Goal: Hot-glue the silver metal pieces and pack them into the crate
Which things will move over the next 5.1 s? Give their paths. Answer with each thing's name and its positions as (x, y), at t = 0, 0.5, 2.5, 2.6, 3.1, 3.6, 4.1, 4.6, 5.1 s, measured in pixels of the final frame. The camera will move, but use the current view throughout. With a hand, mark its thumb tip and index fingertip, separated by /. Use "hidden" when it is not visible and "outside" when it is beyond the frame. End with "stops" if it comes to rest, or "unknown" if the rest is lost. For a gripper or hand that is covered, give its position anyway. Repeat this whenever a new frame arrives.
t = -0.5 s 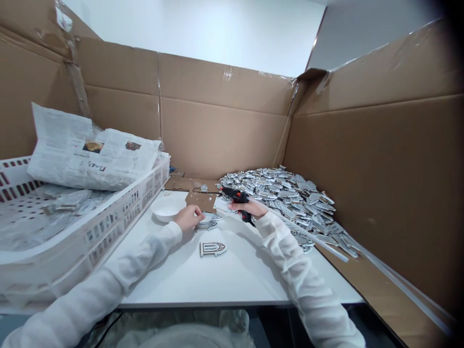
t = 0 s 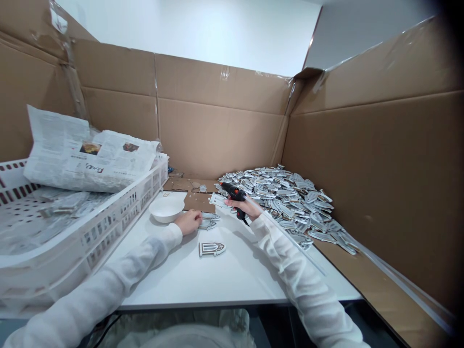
black and orange hot glue gun: (234, 193) (232, 195) (219, 205) (220, 204) (224, 197) (215, 202) (219, 202) (220, 200) (232, 193)
silver arch-shaped metal piece: (207, 219) (207, 219) (206, 214) (207, 214) (206, 209) (194, 197) (199, 197) (199, 196) (193, 193)
left hand: (201, 219)/(201, 223) (203, 218)/(202, 223) (212, 209)/(209, 212) (212, 210)/(210, 210) (209, 206)/(203, 209) (201, 202)/(199, 201) (204, 203)/(206, 202) (205, 203)/(207, 202) (197, 197)/(194, 199)
right hand: (225, 202)/(229, 202) (223, 203)/(228, 203) (209, 216)/(214, 214) (209, 214)/(216, 212) (214, 202)/(219, 203) (214, 200)/(215, 211) (218, 199)/(218, 212) (218, 198)/(221, 215) (226, 191)/(228, 202)

